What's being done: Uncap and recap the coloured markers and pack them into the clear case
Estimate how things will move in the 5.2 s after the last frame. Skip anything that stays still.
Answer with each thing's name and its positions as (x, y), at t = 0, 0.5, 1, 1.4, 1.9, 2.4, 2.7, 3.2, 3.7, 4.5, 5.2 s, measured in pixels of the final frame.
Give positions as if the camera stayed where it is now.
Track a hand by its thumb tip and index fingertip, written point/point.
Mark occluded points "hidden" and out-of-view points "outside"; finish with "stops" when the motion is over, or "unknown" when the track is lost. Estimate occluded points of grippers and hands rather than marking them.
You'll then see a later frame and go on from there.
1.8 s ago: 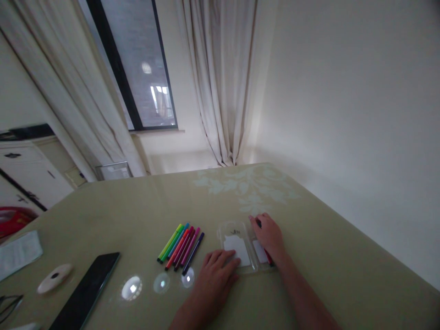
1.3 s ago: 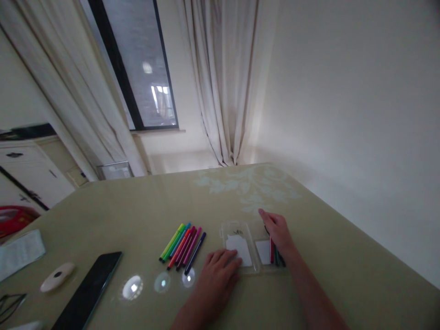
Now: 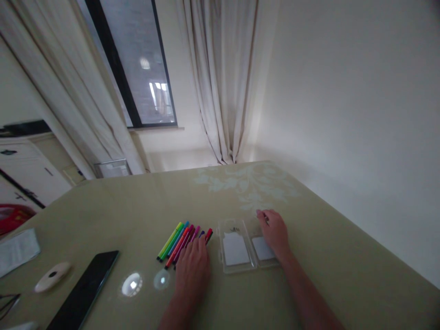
clear plastic case: (250, 245) (250, 245) (250, 245) (250, 245) (250, 245) (250, 245) (253, 244) (256, 243) (273, 230) (284, 224) (284, 224)
red marker: (207, 237) (204, 235) (195, 260) stops
black marker: hidden hidden hidden (278, 255) (235, 258) (208, 231) (209, 228) (201, 224) hidden hidden (207, 233)
dark blue marker: hidden hidden hidden (283, 255) (240, 269) (220, 248) (212, 240) (201, 233) (197, 236) (211, 245) (218, 254)
dark blue marker cap: hidden hidden hidden hidden hidden hidden hidden hidden hidden (221, 236) (232, 221)
left hand: (200, 250)/(206, 238) (217, 253)/(215, 240) (233, 271)/(237, 261) (231, 272)/(236, 261) (242, 275)/(237, 243) (200, 243)/(206, 226) (205, 243)/(206, 228) (196, 236)/(200, 222) (195, 237)/(197, 226) (212, 240)/(213, 238) (217, 251)/(219, 248)
right hand: (258, 210)/(258, 220) (258, 213)/(261, 223) (257, 210)/(261, 221) (258, 208)/(270, 223) (242, 214)/(244, 234) (225, 220)/(224, 224) (220, 227)/(221, 232) (221, 232)/(224, 235) (246, 224)/(242, 218) (217, 237)/(211, 239) (234, 222)/(229, 222)

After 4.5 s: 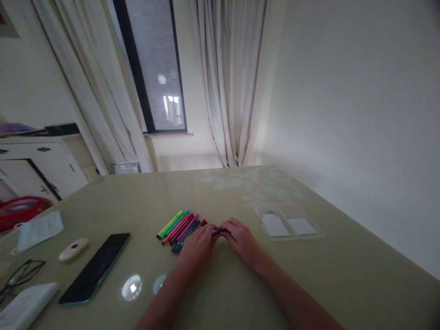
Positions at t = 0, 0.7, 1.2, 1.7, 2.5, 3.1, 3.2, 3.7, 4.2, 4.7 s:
red marker: (201, 224) (201, 224) (201, 224) (201, 224) (201, 224) (201, 224) (201, 224) (201, 224) (205, 229) (215, 230)
black marker: hidden (210, 229) (210, 231) (214, 232) (195, 226) (214, 245) (214, 245) (219, 249) (217, 254) (217, 254)
dark blue marker: (214, 232) (221, 243) (218, 249) (218, 249) (218, 249) (218, 249) (218, 249) (224, 252) (218, 261) (218, 261)
dark blue marker cap: (224, 230) (235, 219) (236, 218) (237, 217) (238, 213) stops
black marker cap: hidden (212, 225) (213, 227) (222, 229) (239, 212) (236, 220) (236, 219) stops
red marker cap: hidden hidden hidden hidden hidden hidden hidden (203, 223) (208, 227) (222, 224)
left hand: (215, 234)/(216, 234) (220, 246)/(222, 244) (212, 235)/(211, 235) (212, 234)/(214, 234) (207, 226)/(201, 225) (216, 249)/(215, 239) (215, 250)/(216, 242) (222, 253)/(221, 245) (201, 233)/(198, 235) (217, 236)/(211, 236)
right hand: (220, 230)/(214, 232) (237, 220)/(232, 220) (240, 220)/(235, 218) (221, 225)/(218, 225) (235, 213)/(235, 214) (236, 223)/(234, 223) (237, 222)/(234, 222) (239, 219)/(235, 218) (233, 218)/(229, 217) (218, 234)/(212, 233)

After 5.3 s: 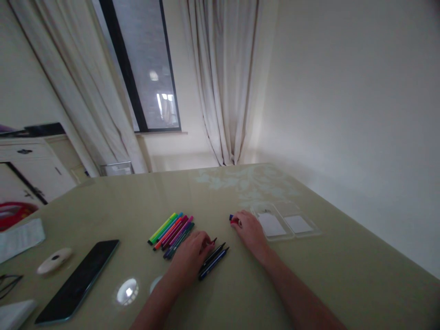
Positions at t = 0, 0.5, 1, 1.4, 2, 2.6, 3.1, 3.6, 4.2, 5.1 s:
pink-purple marker: (181, 232) (181, 232) (181, 232) (181, 232) (181, 232) (181, 232) (181, 232) (189, 219) (205, 229) (191, 230)
dark purple marker: (177, 239) (177, 239) (177, 239) (177, 239) (188, 226) (207, 234) (201, 233) (203, 250) stops
dark green marker: (181, 240) (191, 230) (208, 235) (200, 235) (205, 253) stops
red marker: (207, 245) (207, 256) stops
dark green marker cap: hidden (195, 227) (217, 221) (234, 216) (232, 221) hidden hidden hidden (235, 218) (235, 218)
dark purple marker cap: hidden hidden hidden hidden hidden (214, 232) (218, 225) (231, 222) stops
pink-purple marker cap: hidden hidden hidden hidden hidden (191, 218) (191, 218) (190, 219) (218, 226) (237, 213)
left hand: (212, 244)/(210, 247) (189, 234)/(188, 233) (209, 238)/(212, 237) (205, 239)/(203, 224) (188, 233)/(186, 234) (206, 235)/(208, 236) (207, 236)/(206, 230) (194, 231)/(194, 230) (202, 231)/(203, 233) (202, 233)/(193, 234)
right hand: (235, 222)/(231, 223) (233, 221)/(230, 222) (214, 234)/(209, 233) (234, 216)/(229, 215) (235, 222)/(233, 222) (215, 232)/(210, 229) (219, 224)/(217, 226) (233, 224)/(232, 223) (215, 228)/(214, 226) (237, 212)/(235, 213)

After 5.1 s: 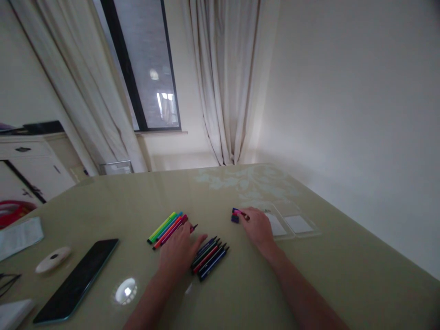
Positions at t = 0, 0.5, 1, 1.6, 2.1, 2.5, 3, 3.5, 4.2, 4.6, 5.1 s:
orange marker: (167, 233) (167, 233) (167, 233) (167, 233) (167, 233) (167, 233) (167, 233) (167, 233) (167, 233) (167, 233) (178, 226)
magenta marker: (175, 230) (175, 230) (175, 230) (175, 230) (175, 230) (183, 225) (198, 228) (207, 233) (191, 243) (188, 247) (188, 247)
dark red marker: (175, 234) (175, 234) (189, 225) (206, 236) (190, 232) (192, 249) stops
pink-purple marker: (191, 229) (196, 250) stops
pink-purple marker cap: (237, 213) (228, 216) (227, 215) stops
dark red marker cap: hidden hidden (193, 222) (210, 220) (226, 218) (222, 224) hidden hidden hidden hidden hidden
magenta marker cap: hidden hidden hidden (189, 219) (189, 219) (189, 219) (208, 222) (214, 233) (226, 217) stops
left hand: (202, 233)/(193, 234) (185, 227)/(184, 226) (185, 228)/(184, 226) (211, 237)/(207, 240) (197, 230)/(192, 232) (181, 227)/(180, 228) (195, 228)/(197, 229) (207, 234)/(204, 240) (189, 227)/(190, 231) (175, 226)/(175, 227) (175, 227)/(175, 228)
right hand: (237, 212)/(235, 213) (229, 217)/(229, 218) (223, 224)/(220, 220) (213, 234)/(208, 235) (226, 219)/(223, 221) (224, 224)/(220, 227) (217, 228)/(214, 220) (214, 231)/(209, 230) (230, 217)/(223, 214) (228, 220)/(223, 217) (226, 224)/(222, 215)

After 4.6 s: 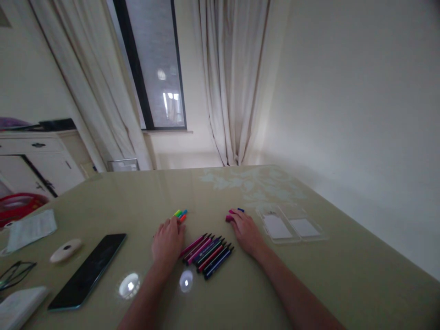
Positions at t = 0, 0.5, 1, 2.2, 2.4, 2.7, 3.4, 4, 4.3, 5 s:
bright green marker: (179, 214) (179, 214) (179, 214) (179, 214) (179, 214) (179, 214) (179, 214) (179, 214) (168, 224) (216, 224)
light blue marker: (184, 212) (184, 212) (184, 212) (184, 212) (173, 221) (182, 224) (212, 232) (194, 231) stops
orange marker: (182, 219) (184, 224) (216, 228) (194, 237) stops
orange marker cap: (184, 218) (185, 222) (217, 229) (228, 223) stops
light blue marker cap: hidden hidden (185, 212) (185, 212) (185, 211) (193, 216) (218, 232) (238, 213) (234, 210) (234, 211)
bright green marker cap: hidden hidden hidden hidden hidden hidden (181, 215) (181, 215) (180, 215) (218, 227)
left hand: (179, 224)/(179, 225) (179, 225)/(180, 226) (209, 232)/(213, 233) (182, 221)/(183, 223) (174, 223)/(172, 223) (178, 224)/(178, 226) (215, 235)/(205, 238) (192, 222)/(189, 229) (175, 220)/(172, 220) (205, 231)/(208, 230)
right hand: (232, 221)/(227, 217) (230, 224)/(226, 216) (219, 231)/(214, 224) (228, 223)/(227, 223) (229, 223)/(227, 221) (231, 220)/(230, 221) (220, 231)/(215, 230) (241, 215)/(235, 213) (235, 217)/(231, 211) (219, 231)/(214, 225)

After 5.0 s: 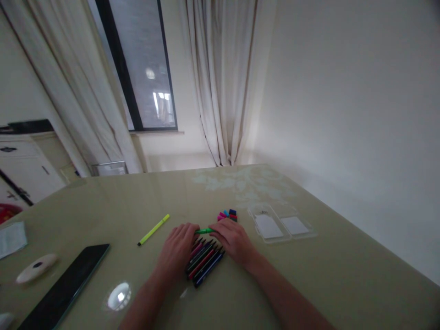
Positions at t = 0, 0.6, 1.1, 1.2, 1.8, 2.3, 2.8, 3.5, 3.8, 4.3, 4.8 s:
yellow marker: (154, 230) (154, 230) (155, 227) (157, 230) (201, 233) (174, 232) (172, 235) (171, 242) (172, 239) (175, 222) (177, 220)
bright green marker: (197, 232) (174, 229) (172, 240) (172, 240) (172, 240) (172, 240) (172, 240) (170, 247) (171, 244) (176, 227) (179, 223)
light blue marker: (180, 238) (180, 238) (180, 238) (180, 238) (180, 238) (180, 238) (180, 238) (171, 252) (174, 243) (178, 233) (180, 226)
dark purple marker: (197, 256) (197, 256) (197, 256) (197, 256) (197, 256) (197, 256) (197, 256) (204, 249) (202, 244) (188, 237) (186, 241)
dark green marker: (201, 259) (201, 259) (201, 259) (201, 259) (201, 259) (201, 259) (201, 259) (207, 252) (204, 249) (189, 241) (188, 244)
red marker: (202, 261) (202, 261) (202, 261) (202, 261) (202, 261) (202, 261) (202, 261) (208, 257) (205, 253) (190, 245) (188, 247)
black marker: (207, 265) (207, 265) (207, 265) (207, 265) (207, 265) (207, 265) (207, 265) (211, 258) (208, 254) (191, 249) (191, 249)
dark blue marker: (210, 270) (210, 270) (210, 270) (210, 270) (210, 270) (210, 270) (210, 270) (214, 260) (210, 257) (193, 253) (193, 253)
bright green marker cap: (209, 230) (230, 212) (229, 225) (230, 224) (230, 224) (229, 225) hidden hidden hidden hidden hidden
yellow marker cap: (166, 217) (166, 217) (165, 218) (168, 219) (210, 234) (225, 214) (222, 222) stops
left hand: (196, 235)/(200, 233) (184, 229)/(175, 229) (157, 229)/(155, 226) (156, 231)/(154, 230) (201, 242)/(201, 239) (190, 230)/(177, 235) (182, 229)/(174, 228) (216, 260)/(192, 229) (213, 256)/(191, 230) (182, 227)/(170, 217) (169, 216)/(164, 212)
right hand: (211, 234)/(206, 228) (232, 214)/(228, 213) (233, 226)/(233, 226) (232, 224)/(233, 225) (210, 236)/(207, 235) (226, 217)/(222, 216) (224, 223)/(220, 221) (223, 224)/(221, 224) stops

